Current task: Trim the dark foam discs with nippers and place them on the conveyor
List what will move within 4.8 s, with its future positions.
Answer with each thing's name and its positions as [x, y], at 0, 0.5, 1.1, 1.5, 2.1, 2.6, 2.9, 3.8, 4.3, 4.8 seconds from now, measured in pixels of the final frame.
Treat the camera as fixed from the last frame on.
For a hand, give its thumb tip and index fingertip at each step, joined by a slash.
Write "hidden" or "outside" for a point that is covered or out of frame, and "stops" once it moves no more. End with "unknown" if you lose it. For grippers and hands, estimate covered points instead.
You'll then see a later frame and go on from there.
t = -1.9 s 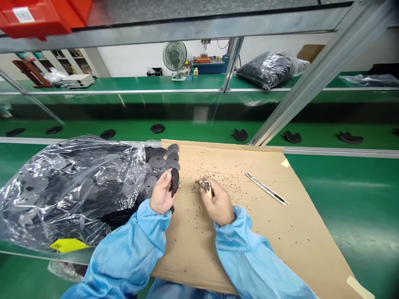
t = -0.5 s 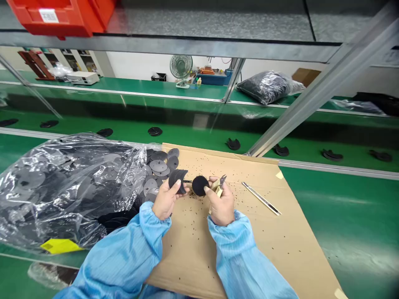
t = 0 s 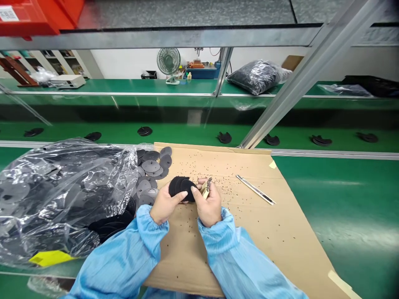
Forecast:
yellow-handled nippers: [206, 188] [203, 189] [199, 189] [200, 189] [198, 197] [197, 199] [198, 193] [196, 123] [213, 132] [197, 169]
black curved foam piece: [178, 187] [174, 187] [175, 188] [175, 188] [181, 190] [181, 189] [174, 185] [175, 135] stops
black curved foam piece: [224, 138] [224, 138] [224, 138] [224, 138] [224, 138] [224, 138] [224, 138] [207, 137] [204, 137] [162, 174]
left hand: [186, 191]/[185, 180] [183, 189]/[183, 180] [183, 190]/[183, 185] [183, 189]/[182, 184] [182, 184]/[185, 187] [182, 186]/[185, 186] [179, 184]/[173, 176] [176, 180]/[176, 179] [178, 180]/[178, 180] [175, 179]/[185, 188]
right hand: [194, 187]/[197, 182] [190, 189]/[194, 185] [186, 192]/[191, 185] [186, 192]/[192, 190] [188, 194]/[188, 189] [190, 194]/[187, 192] [186, 193]/[190, 185] [193, 130]/[194, 124] [209, 137]/[212, 132] [187, 171]/[187, 163]

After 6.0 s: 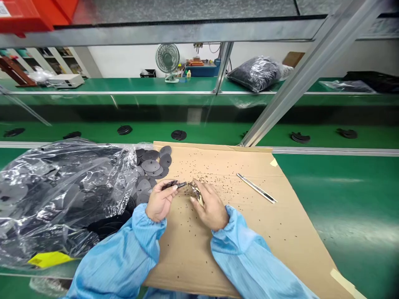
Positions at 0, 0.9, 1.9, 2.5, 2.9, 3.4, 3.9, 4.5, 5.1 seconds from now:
yellow-handled nippers: [196, 192] [196, 195] [195, 193] [194, 195] [193, 197] [199, 193] [206, 193] [203, 194] [210, 193]
black curved foam piece: [171, 185] [176, 189] [179, 183] [184, 188] [185, 189] [182, 183] [182, 180] [183, 181] [188, 187]
left hand: [177, 186]/[174, 181] [181, 192]/[178, 188] [184, 191]/[182, 180] [183, 194]/[187, 183] [183, 195]/[189, 185] [182, 189]/[181, 183] [183, 188]/[179, 184] [183, 188]/[180, 185] [188, 193]/[187, 189]
right hand: [193, 196]/[194, 180] [193, 199]/[190, 187] [195, 196]/[194, 184] [195, 199]/[193, 185] [199, 202]/[193, 188] [198, 196]/[194, 186] [198, 193]/[198, 183] [196, 195]/[195, 185] [199, 193]/[201, 185]

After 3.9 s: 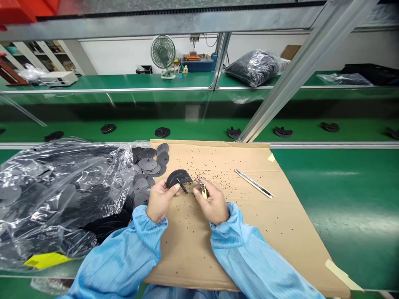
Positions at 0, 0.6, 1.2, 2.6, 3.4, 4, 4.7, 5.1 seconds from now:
yellow-handled nippers: [203, 189] [200, 191] [207, 189] [192, 193] [210, 189] [183, 208] [149, 159] [173, 158]
black curved foam piece: [178, 178] [179, 178] [185, 184] [184, 185] [185, 185] [176, 193] [174, 204] [178, 195]
dark foam disc: hidden hidden hidden hidden hidden [142, 165] [144, 164] [161, 161]
left hand: [180, 185]/[176, 182] [180, 185]/[177, 183] [185, 190]/[185, 186] [179, 190]/[184, 184] [184, 189]/[185, 187] [180, 188]/[180, 181] [184, 192]/[184, 186] [180, 184]/[181, 184]
right hand: [196, 189]/[195, 180] [193, 192]/[192, 182] [196, 189]/[198, 181] [196, 197]/[192, 185] [199, 188]/[200, 179] [178, 204]/[172, 201] [147, 166]/[150, 158] [167, 161]/[166, 158]

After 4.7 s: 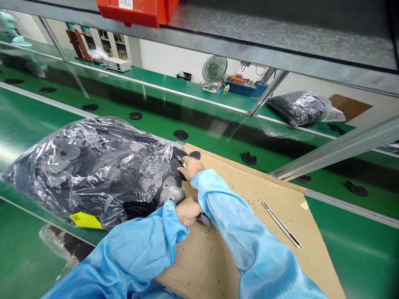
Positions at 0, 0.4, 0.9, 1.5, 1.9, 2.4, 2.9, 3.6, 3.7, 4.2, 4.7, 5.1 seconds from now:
yellow-handled nippers: [181, 161] [211, 170] [228, 210] [234, 211] [232, 211] [237, 212] [239, 215] [233, 220] [233, 220] [234, 219] [236, 216] [236, 215]
black curved foam piece: [203, 216] [204, 208] [200, 198] [196, 196] [197, 197] [199, 202] [199, 204] [203, 202] [202, 202] [202, 199] [202, 207] [204, 211]
dark foam disc: [177, 165] [201, 170] [216, 210] [220, 202] [221, 203] [224, 209] [225, 212] hidden hidden hidden hidden hidden
left hand: [218, 209]/[215, 201] [212, 198]/[210, 198] [213, 196]/[209, 192] [213, 200]/[208, 190] [216, 205]/[212, 197] [218, 210]/[215, 204] [217, 214]/[213, 207] [215, 200]/[216, 199] [215, 200]/[217, 206] [219, 206]/[216, 195] [211, 208]/[212, 207] [211, 212]/[215, 211]
right hand: [178, 168]/[182, 161] [204, 171]/[203, 168] [229, 215]/[222, 207] [223, 207]/[221, 206] [222, 206]/[221, 206] [221, 211]/[225, 204] [221, 213]/[229, 214] [222, 213]/[222, 210] [222, 214]/[221, 210] [223, 213]/[220, 210] [226, 212]/[224, 206] [227, 211]/[227, 204]

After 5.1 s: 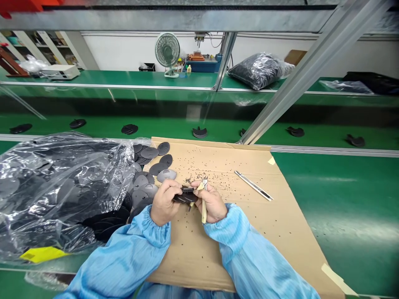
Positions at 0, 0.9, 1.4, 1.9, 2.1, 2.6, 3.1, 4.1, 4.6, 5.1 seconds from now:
yellow-handled nippers: [203, 191] [212, 186] [213, 183] [213, 184] [209, 188] [206, 190] [198, 192] [190, 187] [190, 187] [196, 186]
black curved foam piece: [186, 196] [166, 176] [170, 128] [157, 130] stops
black curved foam piece: [199, 133] [199, 133] [199, 133] [216, 126] [224, 129] [200, 179] [175, 185] [173, 183] [174, 182] [176, 179]
left hand: [181, 196]/[183, 194] [175, 174]/[170, 166] [179, 131]/[175, 124] [197, 131]/[197, 125] [199, 132]/[196, 120] [172, 169]/[171, 164] [174, 176]/[173, 171] [176, 178]/[173, 170] [176, 178]/[172, 171] [174, 176]/[170, 172]
right hand: [194, 191]/[194, 184] [204, 181]/[202, 176] [206, 179]/[203, 175] [205, 182]/[204, 173] [198, 188]/[202, 171] [197, 188]/[199, 177] [187, 194]/[196, 173] [190, 191]/[188, 180] [194, 192]/[187, 181] [194, 189]/[191, 178]

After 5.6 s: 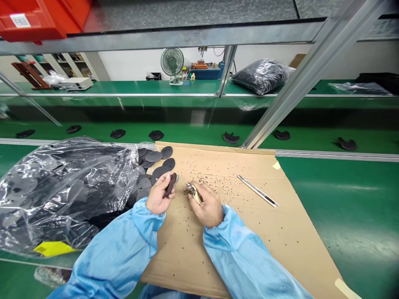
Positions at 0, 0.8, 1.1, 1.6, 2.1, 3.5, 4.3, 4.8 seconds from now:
yellow-handled nippers: [193, 192] [185, 196] [185, 197] [185, 197] [189, 194] [204, 173] [198, 167] [214, 182]
black curved foam piece: [170, 184] [174, 188] [174, 188] [175, 188] [174, 186] [186, 209] [185, 207] [173, 177]
dark foam disc: [168, 177] [168, 177] [168, 177] [168, 177] [168, 177] [168, 177] [184, 173] [196, 180]
left hand: [173, 175]/[172, 173] [177, 178]/[177, 177] [178, 178]/[177, 177] [178, 178]/[178, 177] [177, 179]/[178, 177] [188, 200]/[191, 193] [182, 202]/[188, 195] [179, 182]/[175, 179]
right hand: [192, 195]/[189, 184] [186, 200]/[183, 188] [187, 200]/[183, 188] [190, 202]/[184, 192] [189, 198]/[185, 187] [193, 180]/[194, 176] [186, 172]/[188, 169] [201, 181]/[204, 179]

